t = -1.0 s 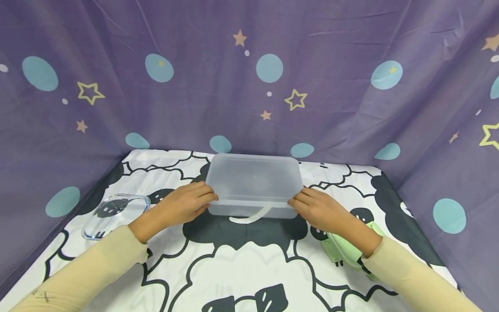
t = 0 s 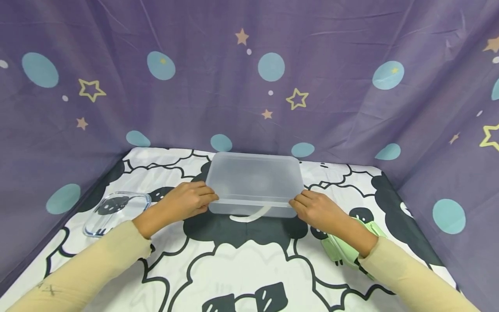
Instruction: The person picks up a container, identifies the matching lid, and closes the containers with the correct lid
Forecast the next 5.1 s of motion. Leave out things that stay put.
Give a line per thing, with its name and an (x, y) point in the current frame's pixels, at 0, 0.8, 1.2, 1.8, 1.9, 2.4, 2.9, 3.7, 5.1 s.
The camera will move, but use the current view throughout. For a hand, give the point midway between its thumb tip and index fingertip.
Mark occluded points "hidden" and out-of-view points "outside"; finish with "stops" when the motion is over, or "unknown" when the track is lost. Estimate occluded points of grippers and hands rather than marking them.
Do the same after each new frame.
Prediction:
translucent rectangular plastic box with lid: (255, 184) (258, 184) (266, 181) (281, 176) (283, 175) (293, 172) (299, 169) stops
left hand: (207, 200) (211, 197) (221, 193) (238, 185) (240, 185) (251, 181) (257, 178) (260, 177) (227, 187)
right hand: (288, 205) (292, 202) (300, 199) (314, 194) (316, 194) (325, 191) (330, 188) stops

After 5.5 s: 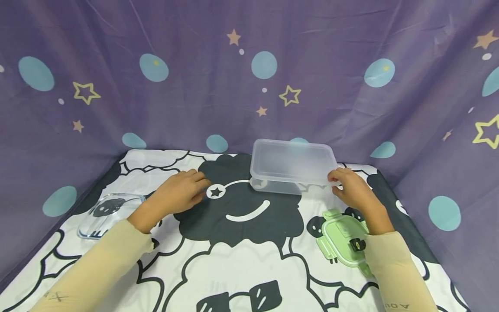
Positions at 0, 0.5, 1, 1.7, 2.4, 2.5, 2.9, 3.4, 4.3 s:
square glass container: (112, 217) (112, 217) (112, 217) (112, 217) (112, 217) (113, 218) (114, 217) (116, 218) (144, 215)
left hand: (202, 189) (175, 192) (141, 193) (104, 195) (100, 200) (100, 201) (100, 201) (103, 201) (131, 197)

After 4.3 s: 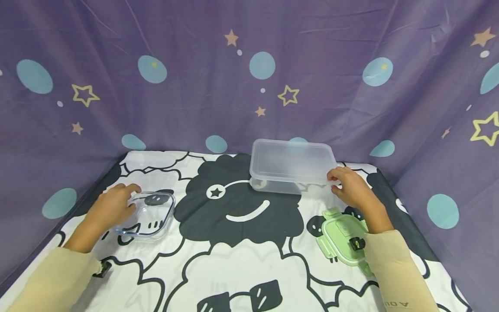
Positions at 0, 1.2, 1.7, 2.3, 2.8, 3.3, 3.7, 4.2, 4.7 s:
square glass container: (144, 216) (178, 213) (188, 212) (200, 213) (213, 213) (225, 213) (233, 212) (242, 212) (250, 212)
left hand: (131, 199) (162, 195) (172, 195) (183, 196) (196, 195) (206, 195) (214, 194) (221, 194) (228, 195)

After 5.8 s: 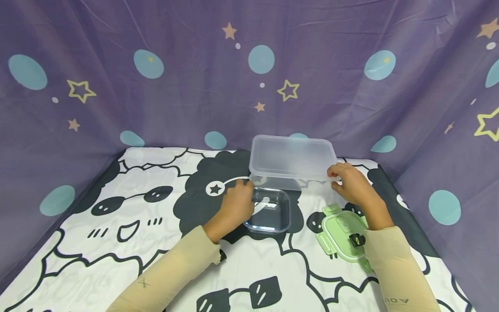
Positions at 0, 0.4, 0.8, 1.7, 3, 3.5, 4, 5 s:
green snap-lock lid: (349, 236) (349, 236) (349, 236) (349, 236) (349, 236) (349, 234) (347, 227) (334, 184)
left hand: (245, 195) (246, 196) (246, 197) (247, 194) (249, 195) (249, 196) (248, 195) (246, 185)
right hand: (326, 180) (325, 180) (325, 180) (348, 198) (360, 219) (364, 218) (368, 213) (364, 179)

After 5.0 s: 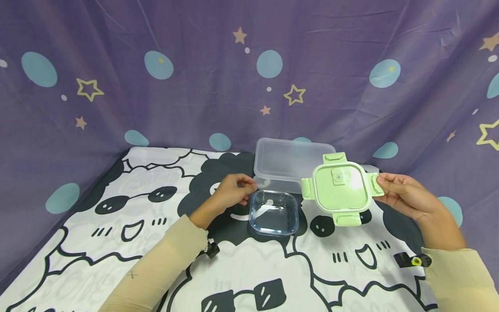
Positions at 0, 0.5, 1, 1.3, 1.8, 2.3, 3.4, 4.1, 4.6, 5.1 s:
green snap-lock lid: (342, 187) (322, 177) (304, 172) (294, 171) (288, 171) (288, 170) (282, 172) stops
left hand: (251, 186) (259, 173) (262, 162) (258, 158) (254, 159) (251, 161) (249, 164) (249, 167) (247, 167) (245, 165)
right hand: (369, 183) (348, 174) (330, 169) (320, 168) (313, 168) (312, 167) (305, 171) (309, 173) (309, 174) (310, 178)

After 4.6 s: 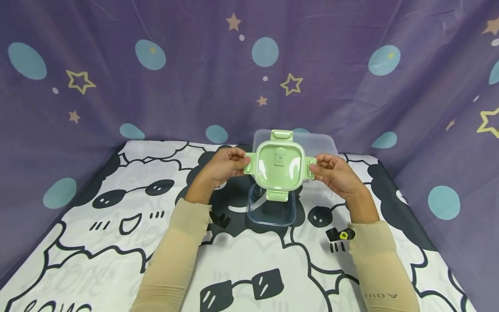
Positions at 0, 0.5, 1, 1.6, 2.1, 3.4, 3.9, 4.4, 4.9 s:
green snap-lock lid: (279, 166) (278, 164) (277, 168) (276, 186) (274, 195) (271, 203) stops
left hand: (243, 160) (241, 158) (237, 167) (236, 187) (232, 194) (234, 201) stops
right hand: (306, 166) (307, 170) (306, 176) (306, 195) (305, 203) (300, 213) stops

